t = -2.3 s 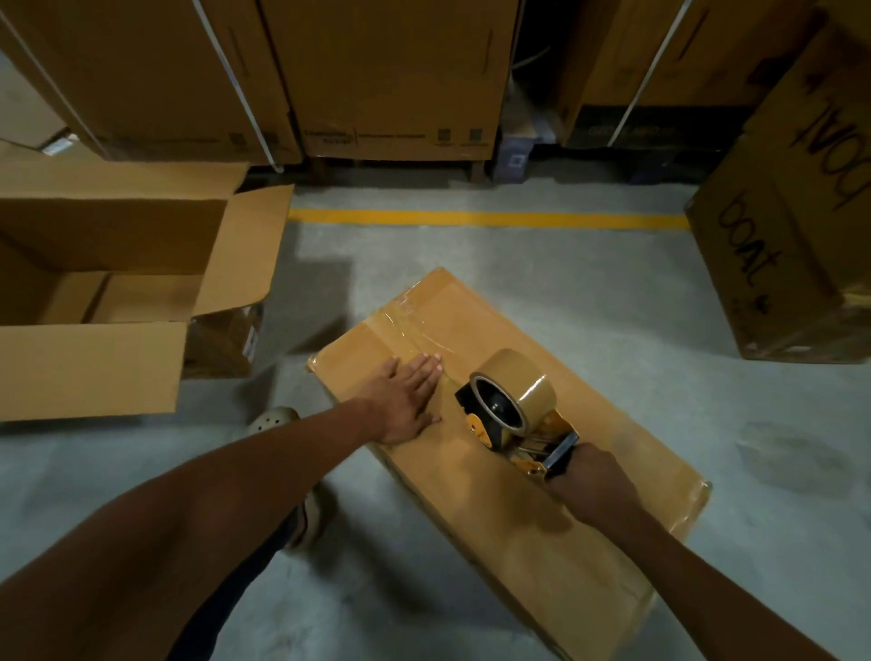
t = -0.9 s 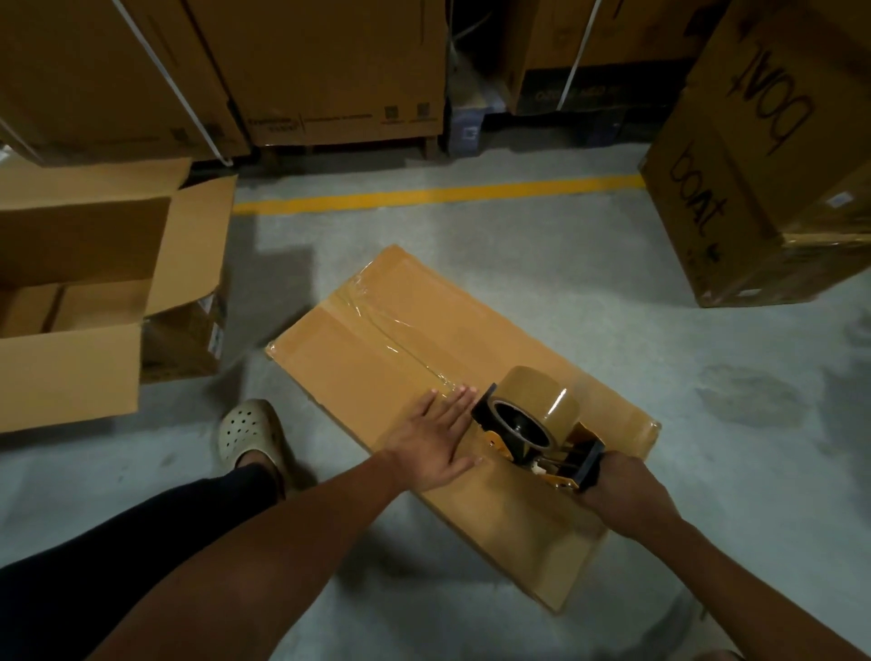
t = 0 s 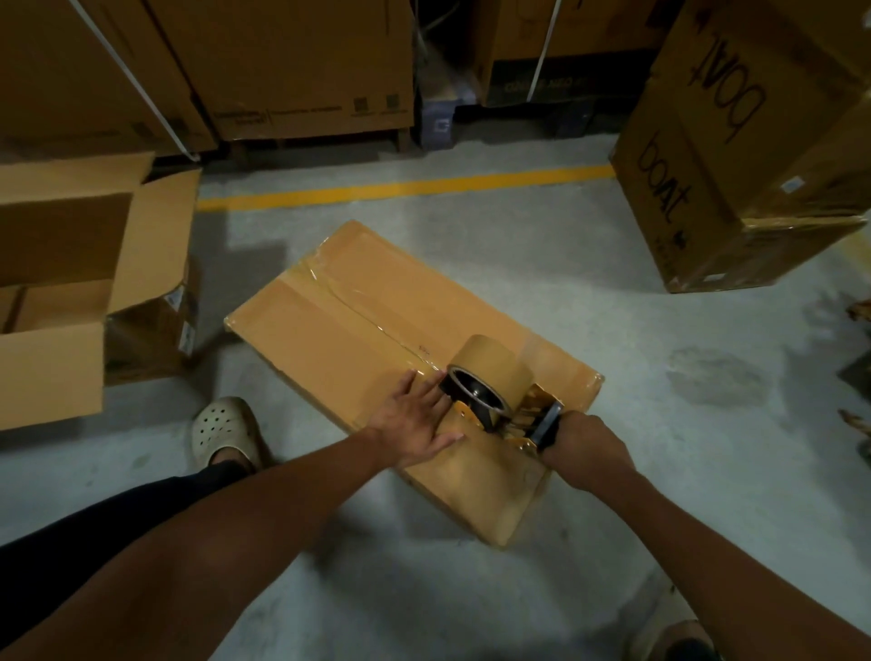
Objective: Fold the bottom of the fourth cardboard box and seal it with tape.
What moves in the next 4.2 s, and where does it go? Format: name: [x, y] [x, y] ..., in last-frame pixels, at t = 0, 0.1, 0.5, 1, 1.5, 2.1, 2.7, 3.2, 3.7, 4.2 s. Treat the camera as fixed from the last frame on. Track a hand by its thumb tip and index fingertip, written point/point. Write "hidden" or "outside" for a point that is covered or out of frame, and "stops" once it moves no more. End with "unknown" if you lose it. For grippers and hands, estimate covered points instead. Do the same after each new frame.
closed brown cardboard box with taped seam: [412, 365] [405, 354] [403, 351] [404, 354] [403, 352] [410, 352] [414, 353] [427, 358] [431, 350] [435, 355]
yellow and black tape dispenser with brown tape: [499, 399] [490, 382] [526, 403] [551, 423] [573, 434] [582, 445] [596, 448] [643, 504] [643, 454] [621, 456]
left hand: [460, 430]/[452, 385] [452, 414]/[443, 373] [451, 411]/[448, 363] [492, 434]/[492, 388] [511, 449]/[492, 386] [528, 489]/[529, 419] [528, 484]/[536, 431] [526, 486]/[550, 425] [560, 427]/[562, 386] [555, 429]/[562, 386]
right hand: [542, 444]/[551, 447] [527, 425]/[534, 425] [576, 446]/[582, 441] [599, 471]/[607, 474] [628, 487]/[634, 484] [631, 501]/[644, 505] [635, 507]/[648, 517] [680, 567]/[689, 566] [625, 502]/[633, 507] [587, 478]/[590, 481]

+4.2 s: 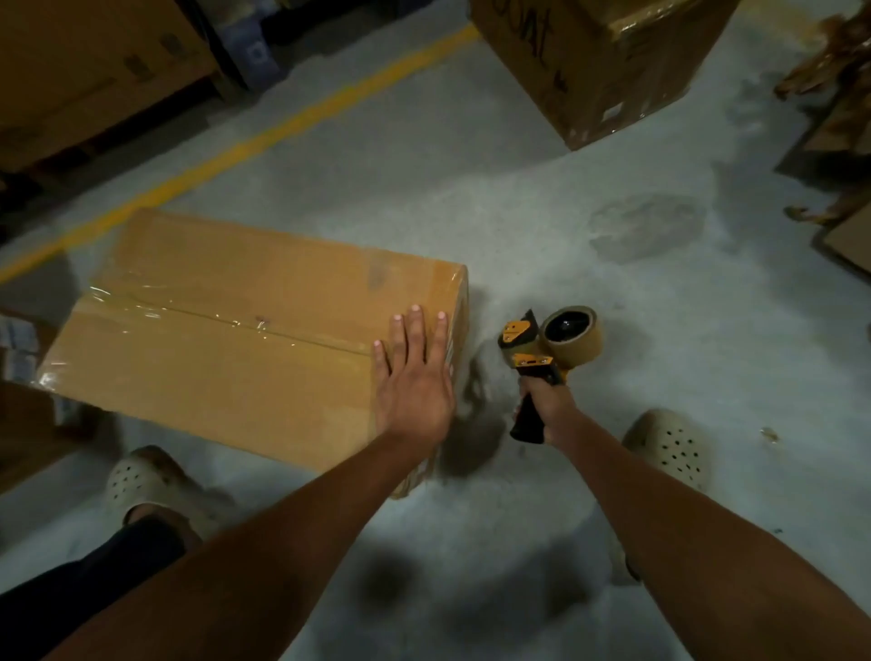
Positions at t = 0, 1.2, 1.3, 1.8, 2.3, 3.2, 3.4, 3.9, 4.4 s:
closed brown cardboard box with taped seam: [261, 338] [284, 337] [287, 336] [279, 339] [274, 336] [404, 280] [398, 279] [401, 273] [395, 280]
yellow and black tape dispenser with brown tape: [544, 356] [546, 383] [546, 383] [546, 383] [546, 383] [546, 383] [546, 383] [549, 382] [563, 354]
left hand: [442, 362]/[433, 312] [233, 368]/[235, 327] [208, 373]/[208, 332] [215, 395]/[198, 347] [193, 357]/[194, 331] [308, 416]/[277, 394] [338, 405]/[326, 370] [391, 348]/[385, 315] [379, 344]/[356, 306]
right hand: [514, 392]/[521, 394] [274, 387]/[310, 357] [244, 392]/[280, 357] [299, 398]/[310, 350] [277, 476]/[281, 378] [426, 382]/[442, 327] [464, 410]/[512, 371] [515, 421]/[527, 427] [518, 380]/[520, 386]

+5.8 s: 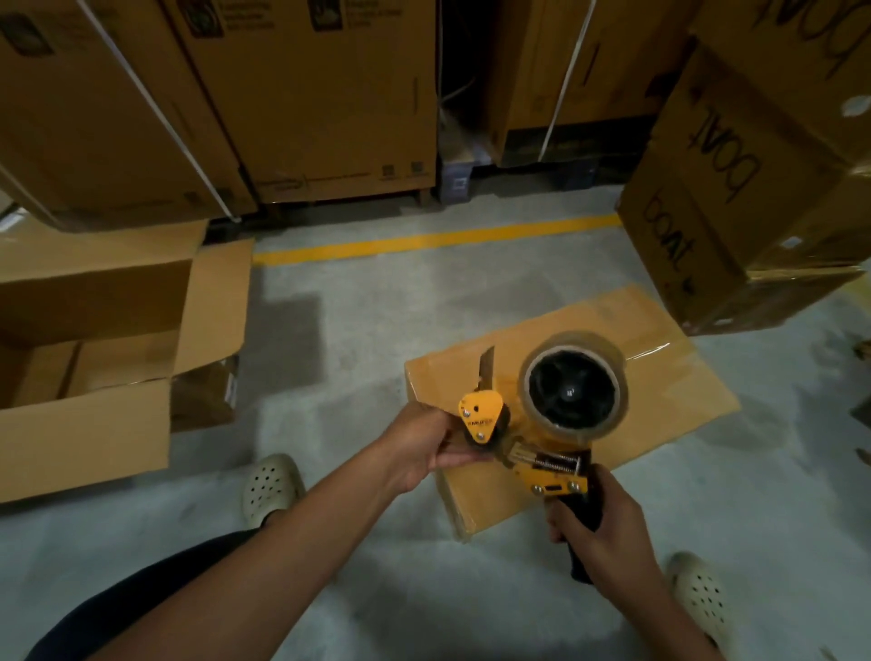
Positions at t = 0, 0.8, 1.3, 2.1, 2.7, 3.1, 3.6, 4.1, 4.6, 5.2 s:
yellow and black tape dispenser with brown tape: [547, 436] [506, 448] [478, 419] [454, 413] [459, 411] [450, 409] [466, 439] [475, 478] [479, 492] [502, 567]
left hand: [463, 422]/[485, 425] [405, 421]/[424, 422] [396, 365]/[400, 361] [405, 361]/[409, 355] [412, 361]/[401, 362] [405, 371]/[411, 366] [407, 370]/[410, 358] [433, 366]/[428, 350] [428, 365]/[409, 350] [446, 388]/[412, 362]
right hand: [549, 501]/[558, 488] [496, 516]/[493, 523] [463, 475]/[457, 479] [442, 449]/[449, 458] [445, 460]/[451, 462] [444, 461]/[448, 468] [455, 496]/[461, 503] [464, 531]/[469, 535] [465, 548]/[477, 571] [489, 628]/[494, 638]

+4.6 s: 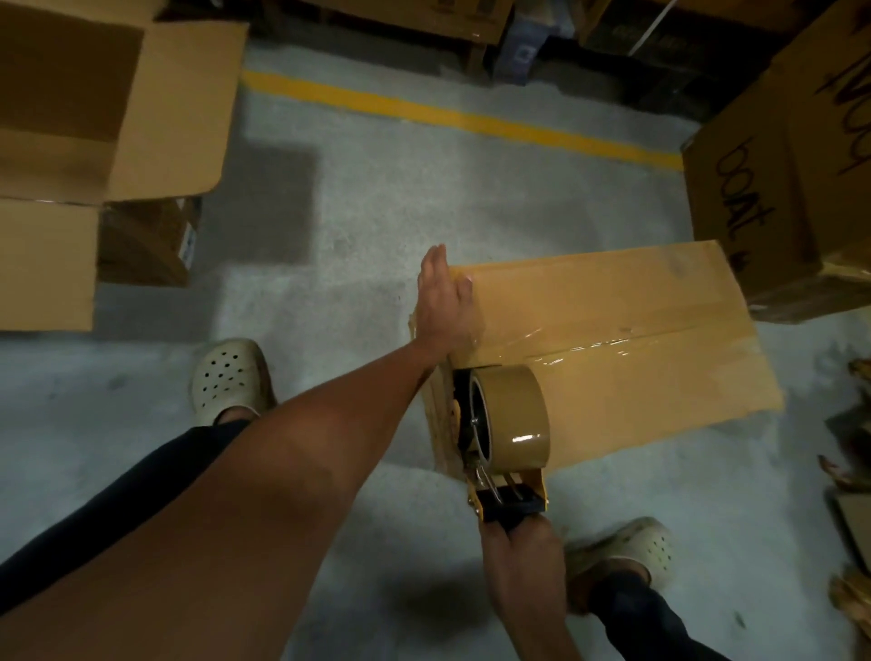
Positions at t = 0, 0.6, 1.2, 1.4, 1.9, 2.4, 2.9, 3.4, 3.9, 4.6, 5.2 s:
closed brown cardboard box with taped seam: [592, 354] [592, 353] [594, 350] [593, 349] [599, 359] [588, 341] [591, 343] [591, 339] [578, 342] [597, 340] [604, 344]
yellow and black tape dispenser with brown tape: [501, 443] [511, 526] [524, 547] [523, 538] [532, 554] [522, 540] [535, 566] [596, 544] [620, 484] [609, 490] [609, 490]
left hand: [462, 276]/[439, 251] [481, 311]/[443, 268] [480, 309]/[445, 268] [478, 312]/[457, 283] [511, 432]/[494, 369] [509, 420]/[478, 353] [509, 418]/[477, 352] [514, 430]/[479, 385] [493, 424]/[454, 385] [476, 385]/[441, 353] [449, 277]/[439, 271]
right hand: [481, 506]/[488, 532] [492, 594]/[494, 605] [498, 622]/[495, 646] [498, 620]/[495, 635] [503, 640]/[507, 645] [510, 622]/[510, 646] [517, 640]/[521, 647] [556, 587]/[552, 586] [596, 499]/[592, 505] [502, 404]/[501, 395] [462, 452]/[469, 404]

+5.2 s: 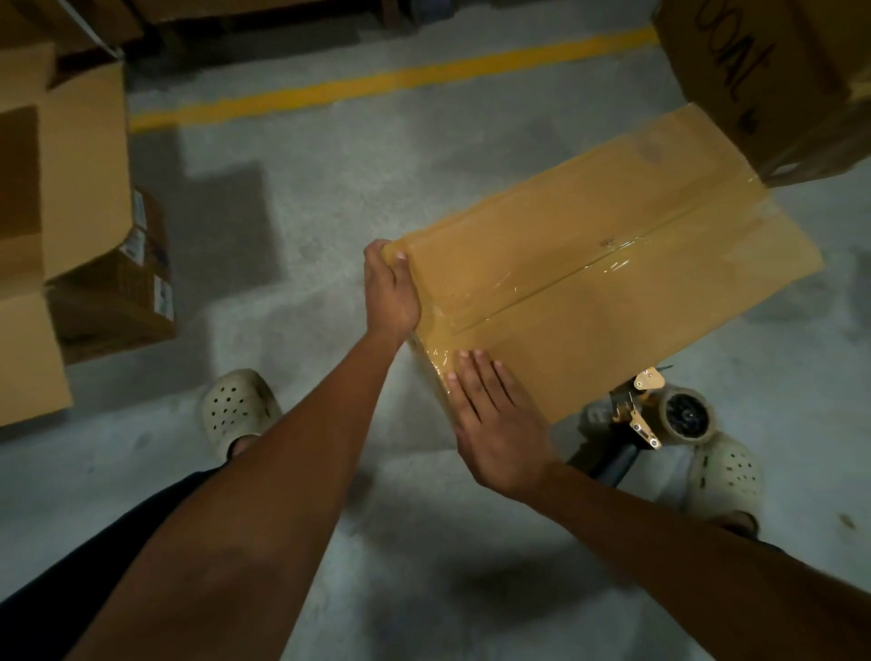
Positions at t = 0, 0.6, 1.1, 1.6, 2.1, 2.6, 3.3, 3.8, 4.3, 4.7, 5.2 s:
closed brown cardboard box with taped seam: [599, 266] [596, 265] [556, 276] [502, 276] [418, 274] [353, 329] [351, 342] [340, 335] [362, 340] stops
yellow and black tape dispenser with brown tape: [651, 423] [651, 423] [651, 423] [651, 423] [651, 423] [651, 423] [652, 421] [711, 384] outside outside hidden
left hand: [397, 248]/[391, 245] [413, 263]/[384, 235] [576, 314]/[554, 265] [519, 310]/[499, 297] [573, 273]/[547, 223] [541, 381]/[486, 314] [582, 300]/[566, 257] [584, 298]/[564, 262] [798, 272]/[750, 361] unknown
right hand: [459, 425]/[455, 373] [455, 419]/[466, 362] [588, 323]/[655, 289] [607, 326]/[632, 335] [623, 298]/[675, 270] [557, 416]/[595, 388] [606, 445]/[608, 460] [652, 409]/[657, 412] [852, 633]/outside unknown

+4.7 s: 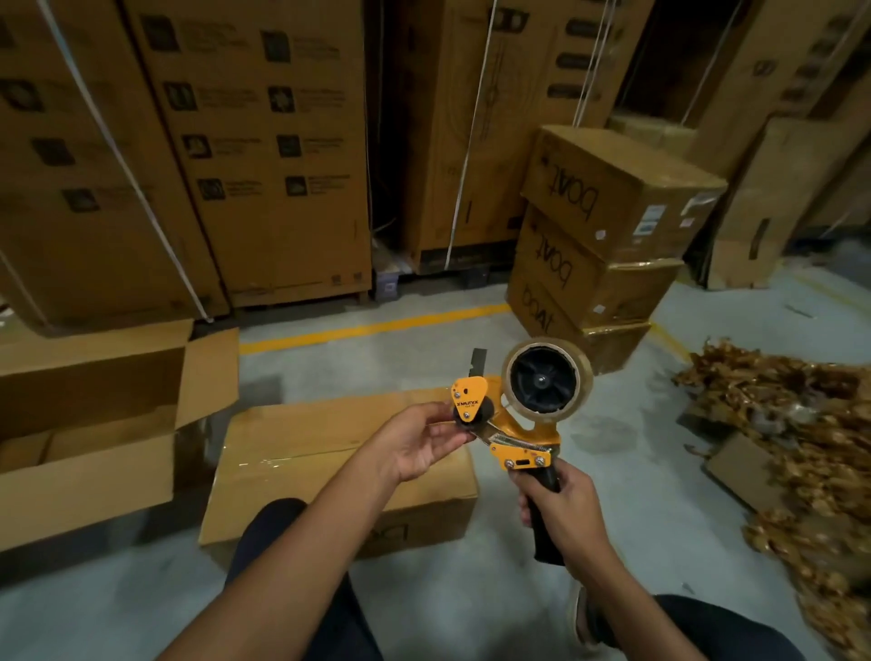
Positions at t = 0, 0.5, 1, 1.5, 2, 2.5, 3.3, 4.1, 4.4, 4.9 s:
yellow and black tape dispenser with brown tape: [524, 423] [561, 424] [570, 437] [540, 435] [516, 423] [497, 421] [484, 417] [484, 415] [490, 433] [489, 434]
left hand: [453, 409]/[464, 416] [466, 412]/[483, 419] [474, 406]/[473, 408] [460, 389]/[464, 397] [459, 392]/[459, 393] [453, 383]/[446, 383] [451, 387]/[441, 387] [456, 396]/[451, 401] [458, 398]/[450, 404] [455, 422]/[460, 417]
right hand: [514, 472]/[519, 474] [549, 485]/[552, 474] [557, 509]/[555, 505] [511, 483]/[512, 497] [494, 459]/[497, 466] [483, 441]/[479, 457] [475, 438]/[474, 448] [474, 439]/[478, 450] [486, 463]/[490, 472] [488, 468]/[492, 473]

